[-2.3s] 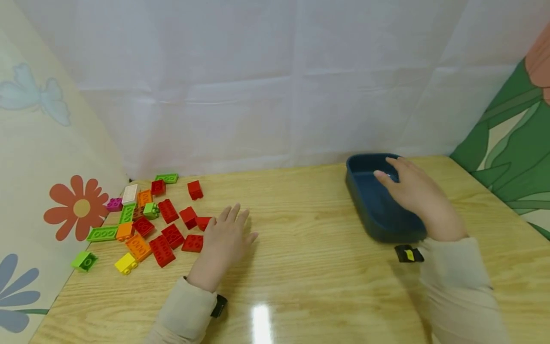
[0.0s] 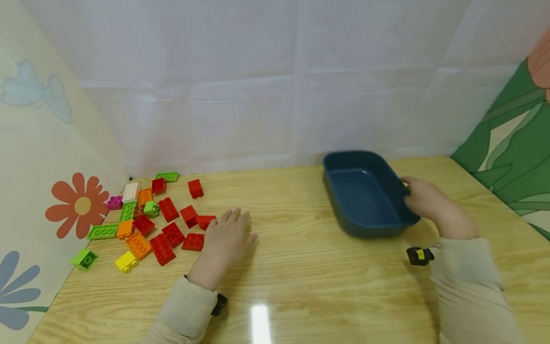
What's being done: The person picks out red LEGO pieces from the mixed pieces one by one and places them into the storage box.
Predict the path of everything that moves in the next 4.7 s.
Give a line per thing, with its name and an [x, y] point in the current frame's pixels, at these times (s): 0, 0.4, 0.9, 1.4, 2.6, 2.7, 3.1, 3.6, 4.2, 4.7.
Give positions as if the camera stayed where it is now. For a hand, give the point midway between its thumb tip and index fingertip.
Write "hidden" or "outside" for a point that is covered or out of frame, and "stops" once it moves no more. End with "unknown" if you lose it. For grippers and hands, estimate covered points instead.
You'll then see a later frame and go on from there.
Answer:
dark blue storage box: [370, 193] [354, 191] [333, 190] [318, 189] [297, 191] stops
left hand: [264, 223] [263, 225] [263, 224] [264, 224] [264, 225] [264, 225] [263, 225] [251, 216] [229, 209] [214, 212]
right hand: [417, 186] [400, 185] [379, 183] [362, 184] [339, 184] stops

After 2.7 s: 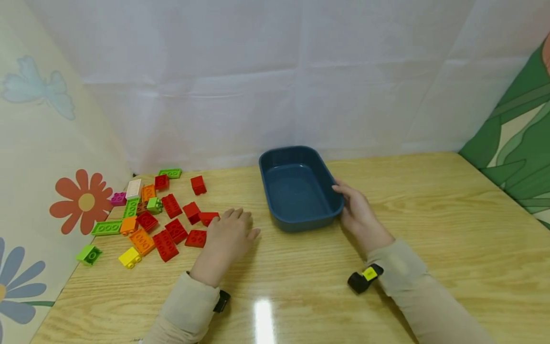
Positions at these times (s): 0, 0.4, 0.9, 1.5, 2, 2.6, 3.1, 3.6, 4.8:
red square LEGO brick: [192, 213] [192, 213] [192, 213] [192, 213] [192, 213] [193, 211] [193, 213] [187, 206] [247, 178]
left hand: [266, 222] [266, 223] [254, 214] [231, 207] [216, 209] [210, 210] [206, 211] [199, 205] [263, 178]

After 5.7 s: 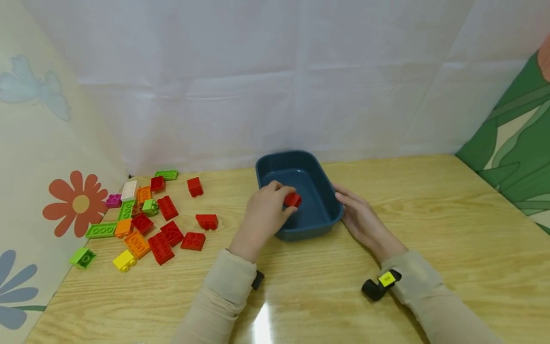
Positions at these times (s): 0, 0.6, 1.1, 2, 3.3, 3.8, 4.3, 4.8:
red square LEGO brick: [293, 201] [297, 214] [295, 218] [290, 218] stops
left hand: [308, 201] [313, 214] [311, 216] [309, 210] [249, 190] [232, 203] [226, 215] [227, 219]

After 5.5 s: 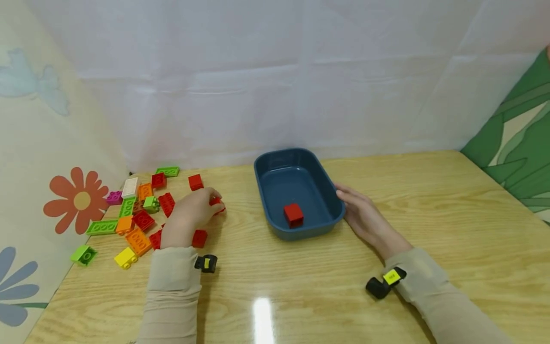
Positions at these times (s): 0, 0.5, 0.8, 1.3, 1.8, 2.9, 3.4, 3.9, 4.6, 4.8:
red sloped LEGO brick: [217, 204] [230, 189] [242, 178] [263, 162] [278, 164] [281, 178] hidden hidden [273, 179] [273, 179]
left hand: [233, 203] [248, 187] [257, 176] [280, 164] [294, 165] [292, 184] [293, 178] [297, 167] [265, 183] [260, 191]

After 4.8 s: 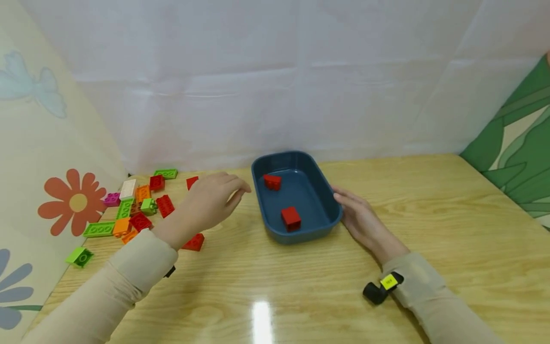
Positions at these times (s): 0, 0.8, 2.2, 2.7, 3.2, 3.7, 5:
flat red LEGO piece: [194, 243] [194, 243] [197, 239] [207, 232] [226, 221] [242, 199] [280, 191]
left hand: [258, 193] [223, 233] [214, 241] [224, 236] [241, 224] [258, 201] [295, 192]

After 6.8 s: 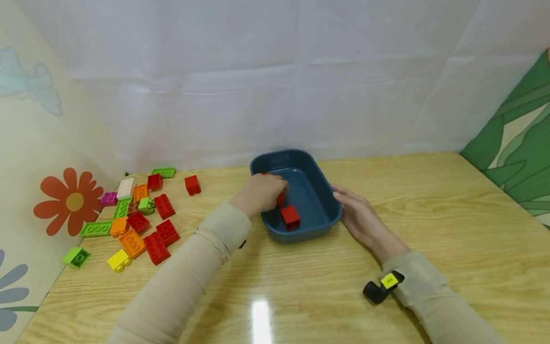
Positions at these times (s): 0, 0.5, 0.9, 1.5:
left hand: [292, 195] [303, 187] [296, 186] [239, 169]

